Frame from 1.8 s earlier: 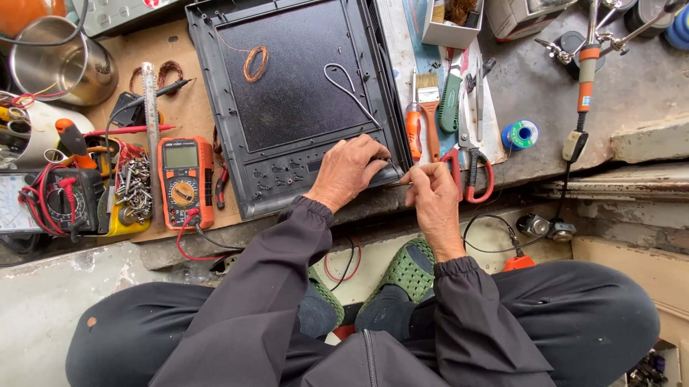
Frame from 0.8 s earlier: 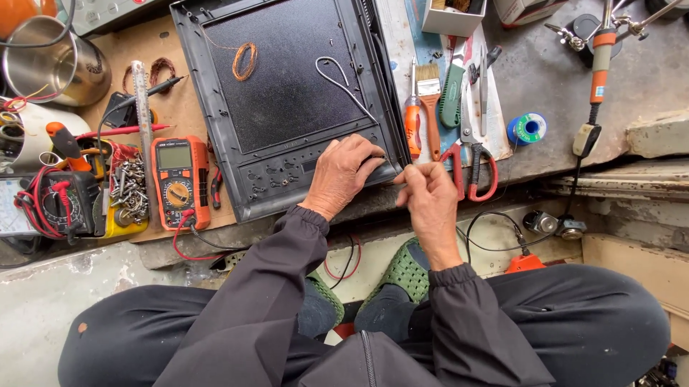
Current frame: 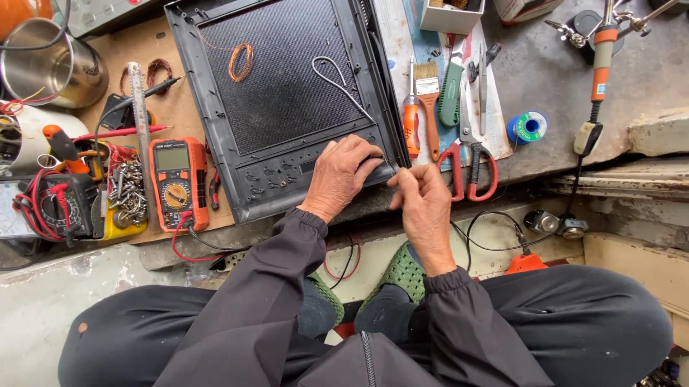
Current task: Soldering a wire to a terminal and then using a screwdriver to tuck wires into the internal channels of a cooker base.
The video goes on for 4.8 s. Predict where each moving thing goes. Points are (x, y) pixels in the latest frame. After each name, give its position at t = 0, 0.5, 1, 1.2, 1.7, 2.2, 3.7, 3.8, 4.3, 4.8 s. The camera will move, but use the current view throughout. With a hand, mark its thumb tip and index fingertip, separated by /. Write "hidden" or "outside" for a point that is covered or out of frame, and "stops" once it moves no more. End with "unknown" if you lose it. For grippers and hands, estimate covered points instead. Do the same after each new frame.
left hand: (381, 160)/(379, 157) (380, 162)/(379, 155) (376, 174)/(380, 173) (376, 171)/(377, 172) (374, 163)/(370, 162) (377, 156)/(372, 156) (381, 155)/(378, 153) (376, 163)/(376, 153) (380, 166)/(376, 162) (380, 162)/(380, 163)
right hand: (402, 169)/(393, 181) (382, 175)/(372, 183) (386, 175)/(383, 182) (394, 171)/(387, 173) (423, 155)/(421, 157) (404, 174)/(404, 165) (401, 141)/(406, 142) (402, 140)/(407, 144) (404, 144)/(409, 149) (409, 160)/(411, 164)

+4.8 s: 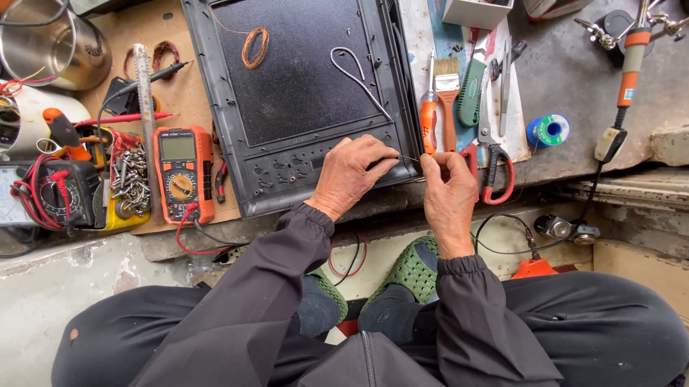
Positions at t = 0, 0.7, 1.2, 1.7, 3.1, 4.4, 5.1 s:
right hand: (425, 158)/(426, 162) (406, 171)/(411, 179) (403, 171)/(406, 180) (416, 169)/(429, 148) (411, 159)/(405, 157) (409, 158)/(408, 157) (415, 152)/(427, 156)

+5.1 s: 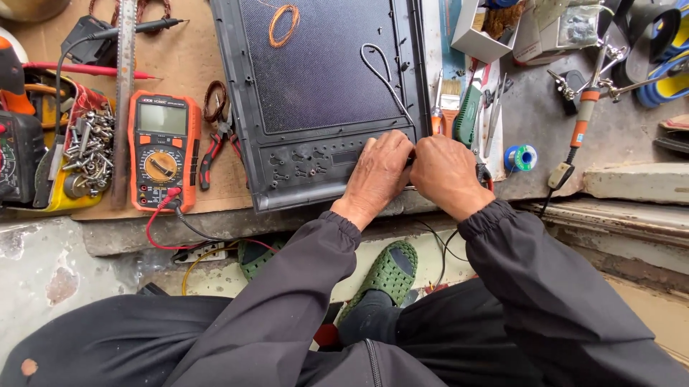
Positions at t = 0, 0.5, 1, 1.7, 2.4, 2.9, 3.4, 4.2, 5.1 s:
thin bare wire: hidden hidden hidden hidden (421, 157) (427, 164) (435, 157) (426, 151) (428, 153)
right hand: (421, 159)/(427, 165) (415, 149)/(415, 155) (415, 146)/(418, 149) (405, 140)/(406, 145) (426, 150)/(425, 144) (438, 170)/(436, 167) (478, 156)/(479, 156) (460, 126)/(459, 128) (464, 134)/(459, 135)

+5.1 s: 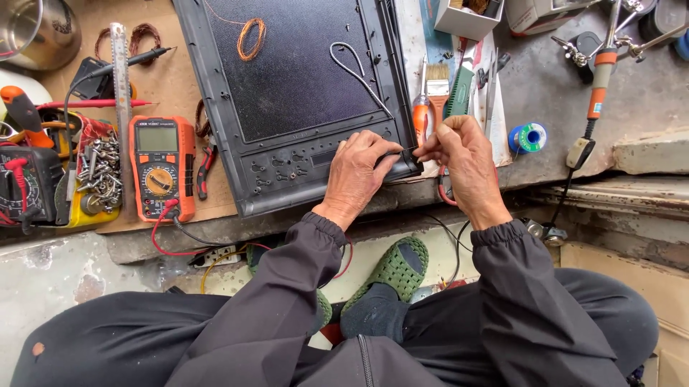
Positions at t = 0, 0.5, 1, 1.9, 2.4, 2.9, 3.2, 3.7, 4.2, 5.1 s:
thin bare wire: (410, 149) (406, 154) (405, 158) (396, 158) (397, 154) (398, 149) (400, 151) (400, 159) (394, 157) (399, 154)
left hand: (396, 158)/(398, 152) (398, 159)/(398, 153) (398, 157)/(397, 152) (391, 158)/(395, 150) (384, 164)/(385, 135) (391, 162)/(388, 146) (394, 160)/(392, 153) (395, 161)/(395, 157) (392, 160)/(395, 145) (390, 162)/(387, 141)
right hand: (445, 126)/(441, 128) (409, 163)/(410, 155) (412, 163)/(410, 164) (397, 169)/(395, 167) (399, 144)/(411, 149) (405, 145)/(409, 145) (406, 153)/(409, 150) (407, 169)/(407, 170) (393, 169)/(392, 170) (406, 155)/(411, 151)

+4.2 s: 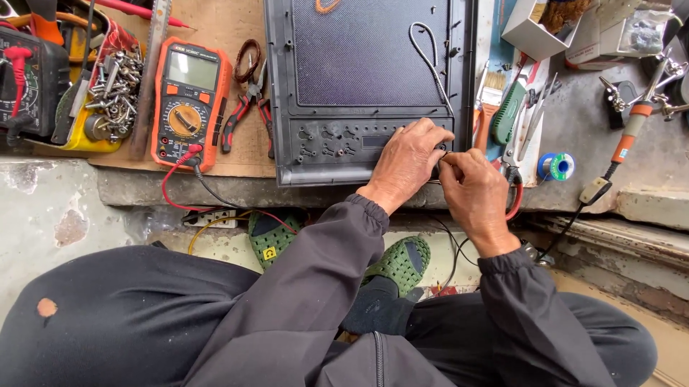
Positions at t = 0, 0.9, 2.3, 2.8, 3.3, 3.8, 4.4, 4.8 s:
thin bare wire: (446, 152) (451, 149) (461, 150) (457, 148) stops
right hand: (443, 163)/(443, 163) (459, 152)/(462, 149) (464, 163)/(464, 165) (456, 160)/(463, 156) (458, 149)/(462, 150) (454, 152)/(457, 155) (459, 154)/(461, 157) (456, 154)/(455, 157)

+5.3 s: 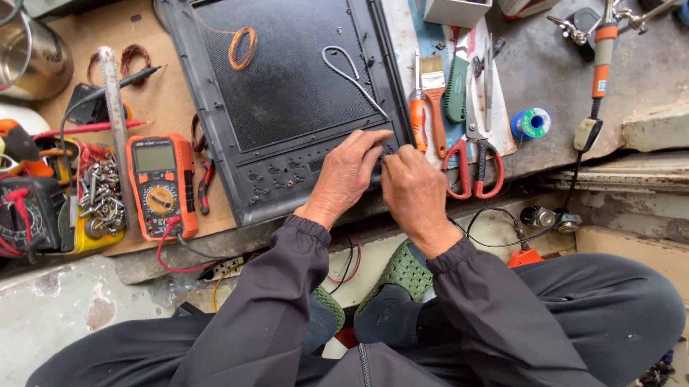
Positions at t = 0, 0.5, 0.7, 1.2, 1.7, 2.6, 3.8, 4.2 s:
left hand: (380, 149)/(393, 133) (382, 155)/(383, 136) (393, 166)/(390, 149) (395, 161)/(398, 156) (392, 163)/(397, 156) (384, 158)/(384, 139) (390, 166)/(391, 164) (379, 177)/(380, 176)
right hand: (388, 163)/(388, 165) (407, 144)/(407, 143) (412, 146)/(410, 145) (412, 163)/(407, 164) (406, 170)/(407, 173) (404, 144)/(401, 147) (407, 173)/(407, 161) (403, 163)/(402, 159)

